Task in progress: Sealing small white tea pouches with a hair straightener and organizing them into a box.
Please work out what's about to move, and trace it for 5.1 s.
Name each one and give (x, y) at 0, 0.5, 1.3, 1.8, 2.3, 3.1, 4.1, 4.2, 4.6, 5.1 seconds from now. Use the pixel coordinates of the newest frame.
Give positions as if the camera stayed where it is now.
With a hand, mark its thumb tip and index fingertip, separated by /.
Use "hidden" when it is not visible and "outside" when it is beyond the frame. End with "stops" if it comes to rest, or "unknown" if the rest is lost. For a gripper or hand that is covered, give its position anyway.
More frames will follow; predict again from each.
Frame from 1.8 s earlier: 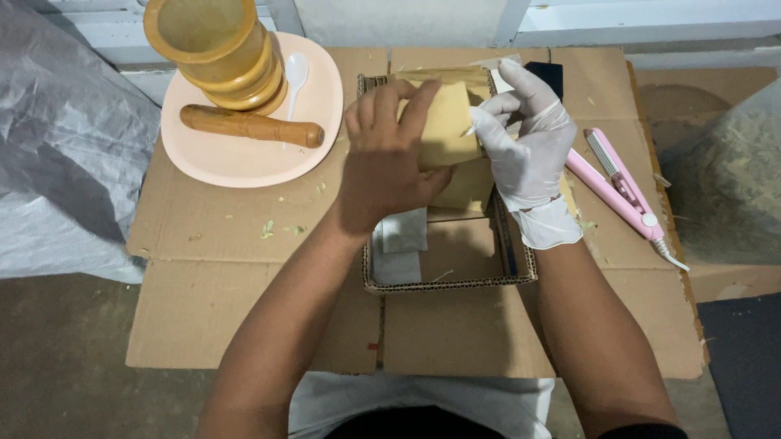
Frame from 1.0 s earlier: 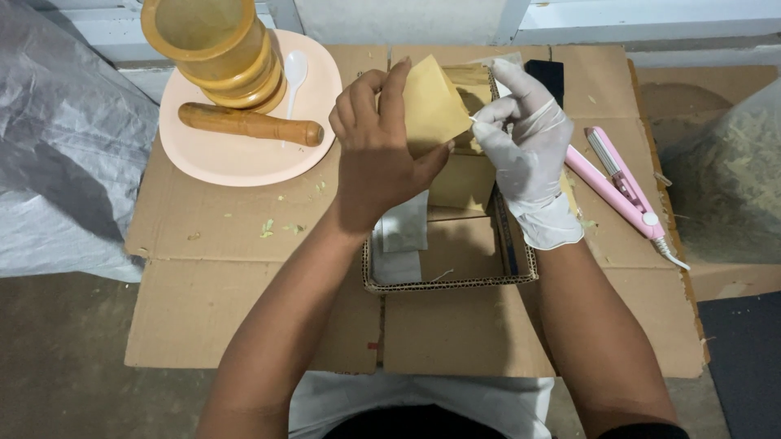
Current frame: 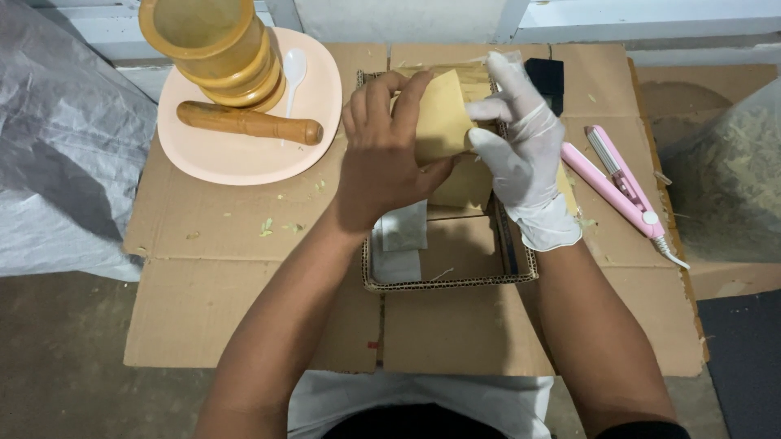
brown kraft paper pouch: (441, 118) (432, 106) (440, 120) (440, 116) (438, 115) (440, 115) (442, 109) (447, 110) (459, 135) (459, 148)
left hand: (468, 150)/(425, 74) (460, 139)/(409, 67) (465, 149)/(425, 77) (461, 148)/(422, 75) (463, 147)/(426, 77) (458, 150)/(425, 75) (473, 156)/(418, 72) (471, 159)/(422, 75) (440, 137)/(434, 104) (440, 138)/(435, 132)
right hand: (474, 127)/(495, 61) (468, 130)/(489, 70) (474, 117)/(512, 58) (450, 142)/(482, 71) (453, 131)/(506, 57) (450, 134)/(510, 55) (481, 108)/(506, 74) (491, 103)/(512, 74) (499, 101)/(490, 93) (492, 112)/(494, 78)

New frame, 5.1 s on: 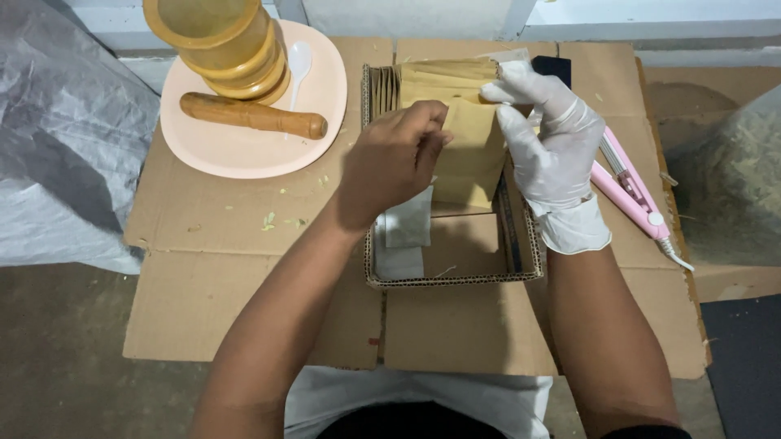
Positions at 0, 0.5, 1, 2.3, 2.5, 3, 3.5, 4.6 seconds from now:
brown kraft paper pouch: (467, 144) (469, 151) (469, 156) (466, 165) stops
left hand: (448, 133)/(442, 128) (454, 143)/(464, 107) (454, 141)/(457, 124) (440, 141)/(452, 134) (441, 142)/(454, 134) (441, 145)/(460, 135) (444, 151)/(457, 131) (443, 153)/(455, 122)
right hand: (503, 107)/(506, 73) (501, 110)/(515, 67) (487, 124)/(494, 88) (512, 113)/(529, 55) (500, 117)/(509, 71) (494, 124)/(484, 82) (472, 164)/(473, 84) (490, 125)/(499, 77)

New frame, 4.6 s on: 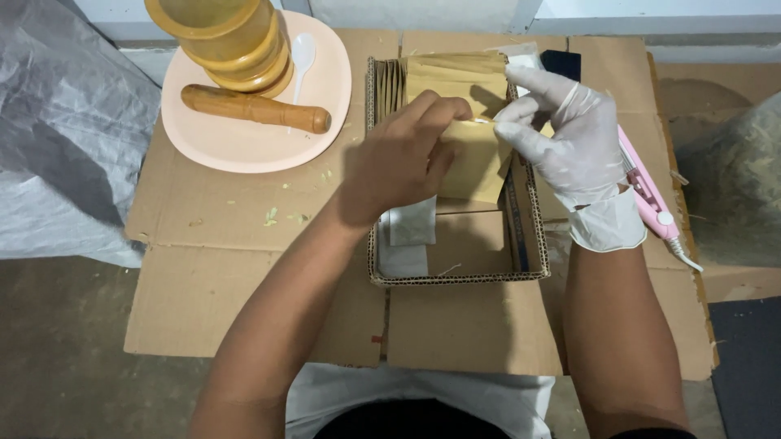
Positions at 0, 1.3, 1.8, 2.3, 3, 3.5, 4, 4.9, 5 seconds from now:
pink hair straightener: (642, 189) (642, 189) (642, 189) (642, 189) (642, 189) (678, 167) (691, 196) (651, 155) (628, 139)
left hand: (450, 149)/(463, 117) (470, 157)/(460, 143) (459, 159)/(455, 130) (448, 152)/(451, 130) (483, 135)/(473, 80) (597, 204)/(635, 131) (656, 251)/(659, 171) (563, 166)/(584, 140) (550, 143)/(577, 118)
right hand: (499, 120)/(509, 71) (484, 139)/(487, 103) (495, 135)/(497, 97) (485, 151)/(486, 108) (480, 146)/(486, 114) (613, 167)/(618, 138) (616, 212)/(659, 173) (578, 202)/(618, 117) (559, 165)/(589, 97)

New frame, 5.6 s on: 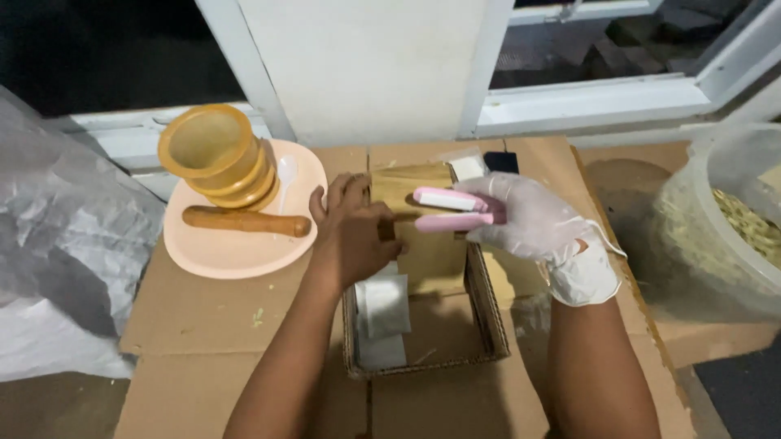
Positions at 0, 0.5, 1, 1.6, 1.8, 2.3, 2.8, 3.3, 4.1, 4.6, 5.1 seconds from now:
pink hair straightener: (461, 211) (444, 226) (449, 223) (443, 222) stops
left hand: (404, 249)/(391, 224) (396, 240)/(391, 230) (407, 236)/(399, 233) (413, 235)/(403, 231) (414, 238)/(403, 232) (413, 237)/(405, 230) (411, 238)/(405, 233) (416, 240)/(407, 232) (421, 224)/(410, 218) (431, 231)/(413, 208) (437, 240)/(399, 241)
right hand: (463, 245)/(452, 194) (456, 248)/(437, 210) (455, 246)/(447, 214) (441, 247)/(438, 211) (445, 243)/(441, 212) (441, 244)/(437, 214) (439, 240)/(435, 216) (444, 240)/(438, 216) (441, 234)/(437, 206) (441, 228)/(455, 222) (444, 227)/(459, 230)

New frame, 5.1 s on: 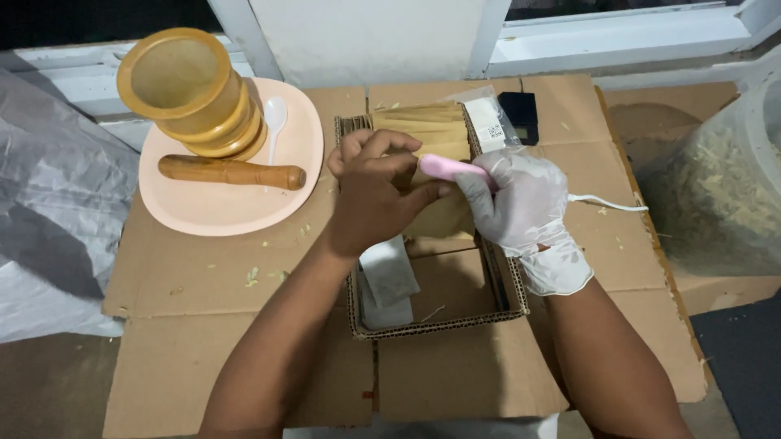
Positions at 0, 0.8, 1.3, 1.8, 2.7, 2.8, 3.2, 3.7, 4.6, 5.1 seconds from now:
left hand: (450, 190)/(406, 192) (451, 189)/(408, 190) (454, 189)/(412, 187) (450, 189)/(409, 190) (452, 189)/(417, 186) (456, 189)/(422, 186) (451, 192)/(423, 183) (451, 191)/(427, 179) (451, 194)/(421, 186) (450, 199)/(424, 187)

